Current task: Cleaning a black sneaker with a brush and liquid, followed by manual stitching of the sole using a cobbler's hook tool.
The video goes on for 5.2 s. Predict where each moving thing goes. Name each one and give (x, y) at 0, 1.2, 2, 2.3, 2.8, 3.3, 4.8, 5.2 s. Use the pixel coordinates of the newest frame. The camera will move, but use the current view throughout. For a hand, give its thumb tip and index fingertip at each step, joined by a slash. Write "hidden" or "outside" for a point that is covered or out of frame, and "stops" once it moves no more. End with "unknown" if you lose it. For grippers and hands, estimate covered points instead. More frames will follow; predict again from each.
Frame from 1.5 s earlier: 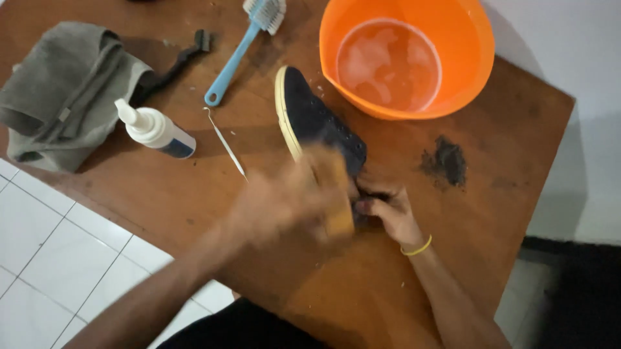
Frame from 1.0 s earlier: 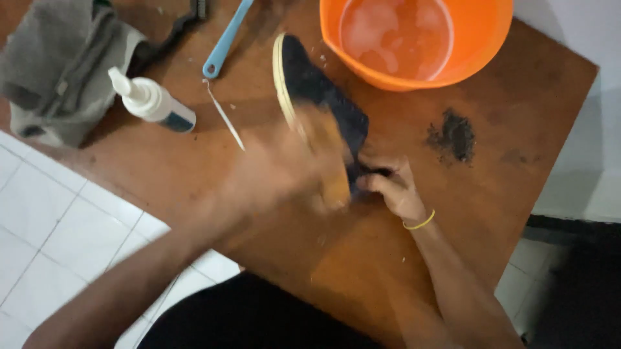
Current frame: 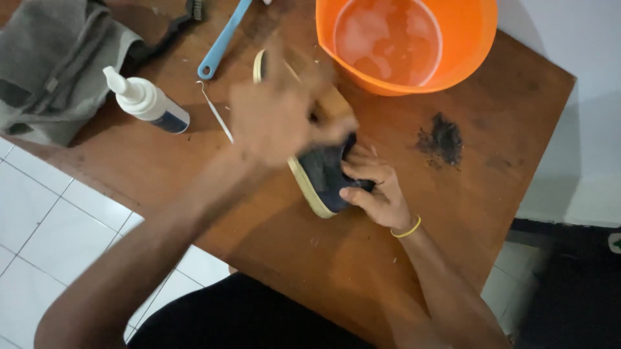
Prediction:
black sneaker with cream sole: (312, 143) (311, 147) (318, 141) (319, 140) (313, 137) (309, 134) (310, 121) (313, 119)
wooden block brush: (318, 89) (341, 138) hidden hidden (409, 10) (408, 17) (339, 208) (352, 206)
left hand: (356, 125)/(331, 75) (366, 177)/(350, 118) (398, 24)/(381, 9) (398, 36)/(375, 11) (390, 12)/outside (428, 12)/(388, 21) (343, 225)/(351, 175) (353, 221)/(357, 174)
right hand: (338, 188)/(348, 188) (346, 187)/(342, 180) (339, 187)/(346, 186) (338, 187)/(332, 177) (337, 186)/(333, 178) (339, 185)/(344, 179) (350, 169)/(359, 185) (354, 175)/(369, 187)

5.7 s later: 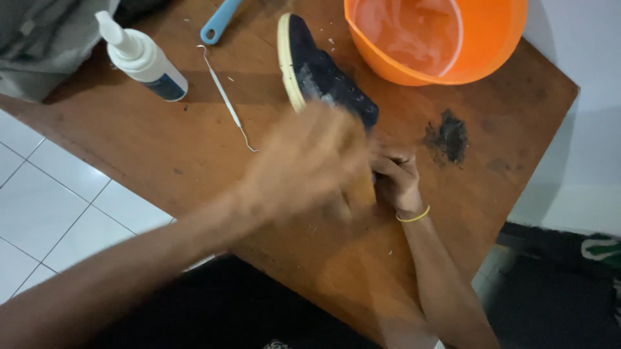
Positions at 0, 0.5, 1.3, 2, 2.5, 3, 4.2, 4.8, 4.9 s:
black sneaker with cream sole: (332, 93) (333, 104) (326, 119) (326, 133) (325, 129) (322, 106) (331, 117) (332, 133) (326, 133)
wooden block brush: (354, 165) (302, 87) (309, 51) (347, 71) (344, 83) (346, 126) (283, 35) (308, 133) (288, 109)
left hand: (354, 200)/(364, 137) (352, 148)/(311, 65) (353, 107)/(321, 40) (379, 112)/(358, 39) (370, 143)/(365, 76) (366, 174)/(361, 113) (292, 29)/(273, 46) (323, 161)/(311, 102) (309, 143)/(299, 87)
right hand: (368, 161)/(387, 175) (362, 155)/(391, 170) (358, 160)/(355, 173) (355, 160)/(372, 178) (344, 184)/(350, 165) (340, 189)/(339, 165) (355, 157)/(382, 180) (344, 182)/(360, 188) (342, 184)/(361, 189)

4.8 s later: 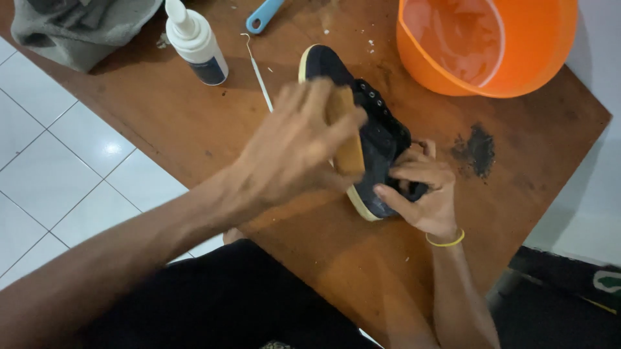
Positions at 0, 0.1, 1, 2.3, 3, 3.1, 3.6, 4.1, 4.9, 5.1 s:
black sneaker with cream sole: (367, 134) (360, 134) (359, 127) (369, 133) (381, 132) (373, 125) (378, 125) (380, 132) (380, 127) (371, 123)
wooden block brush: (345, 131) (328, 105) (369, 136) (318, 43) (352, 96) (316, 33) (343, 72) (364, 132) (359, 114) (333, 45)
left hand: (355, 161)/(356, 101) (343, 142)/(345, 85) (364, 164)/(383, 105) (345, 97)/(336, 32) (352, 148)/(369, 91) (348, 91)/(332, 47) (357, 124)/(359, 54) (371, 160)/(378, 109) (371, 142)/(375, 85) (359, 104)/(351, 42)
right hand: (373, 184)/(388, 191) (371, 185)/(389, 193) (382, 182)/(391, 185) (399, 172)/(422, 185) (405, 171)/(421, 177) (407, 168)/(427, 176) (405, 167)/(427, 180) (404, 169)/(427, 179) (401, 172)/(418, 177) (397, 174)/(414, 178)

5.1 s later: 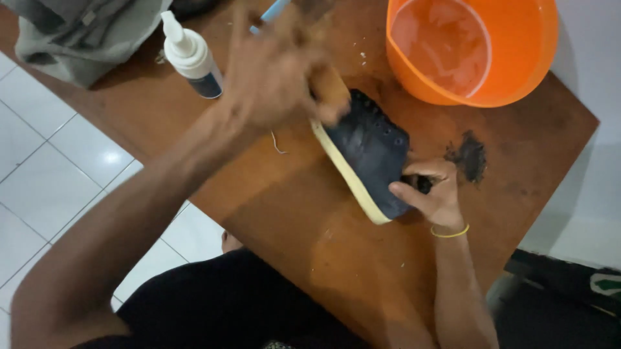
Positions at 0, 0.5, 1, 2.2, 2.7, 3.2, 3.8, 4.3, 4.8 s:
wooden block brush: (318, 68) (311, 73) (338, 103) (351, 123) (360, 122) (304, 51) (349, 148) (373, 172) (358, 147)
left hand: (345, 122)/(335, 65) (338, 100)/(336, 25) (356, 131)/(335, 86) (366, 143)/(346, 95) (371, 157)/(370, 106) (327, 104)/(328, 49) (362, 173)/(366, 121) (377, 203)/(384, 148) (369, 178)/(367, 123)

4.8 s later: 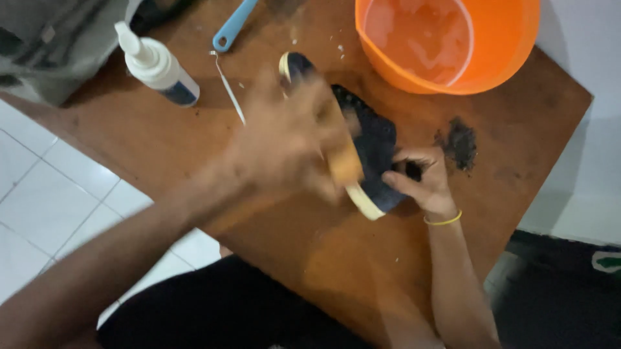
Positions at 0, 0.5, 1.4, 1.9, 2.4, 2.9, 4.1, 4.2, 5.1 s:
black sneaker with cream sole: (347, 134) (354, 133) (338, 137) (348, 138) (348, 134) (361, 130) (367, 124) (368, 125) (362, 118)
wooden block brush: (338, 143) (309, 96) (274, 57) (325, 123) (347, 149) (333, 133) (337, 154) (328, 131) (354, 223)
left hand: (351, 175)/(345, 118) (331, 135)/(326, 79) (323, 108)/(299, 42) (346, 144)/(321, 98) (368, 182)/(355, 118) (350, 180)/(341, 109) (354, 177)/(349, 122) (345, 156)/(335, 106) (364, 267)/(380, 203)
right hand: (381, 174)/(398, 177) (385, 171)/(408, 179) (372, 180)/(383, 175) (371, 181)/(386, 183) (381, 177)/(393, 176) (388, 170)/(406, 175) (395, 162)/(398, 165) (394, 163)/(398, 165) (391, 163)/(394, 168)

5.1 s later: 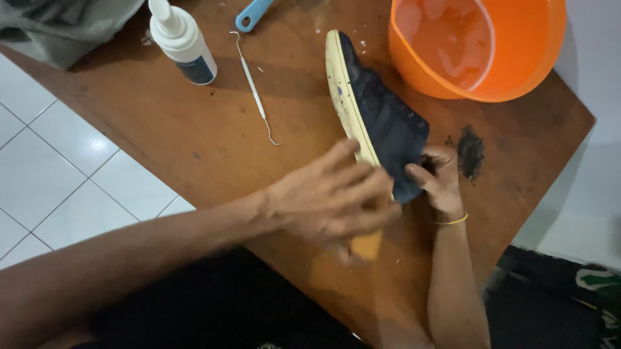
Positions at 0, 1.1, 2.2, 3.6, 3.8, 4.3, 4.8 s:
black sneaker with cream sole: (378, 118) (376, 124) (376, 137) (376, 146) (381, 147) (385, 147) (391, 147)
wooden block brush: (370, 221) (309, 159) hidden (211, 126) stops
metal hook tool: (253, 88) (253, 88) (252, 84) (294, 171) stops
left hand: (374, 266)/(397, 203) (281, 135)/(327, 147) (260, 99)/(248, 105) (307, 175)/(312, 151) (300, 165)/(307, 150) stops
right hand: (404, 165)/(405, 171) (408, 168)/(415, 159) (414, 184)/(414, 183) (422, 195)/(433, 202) (425, 196)/(433, 194) (423, 196)/(434, 199) (433, 198)/(446, 195)

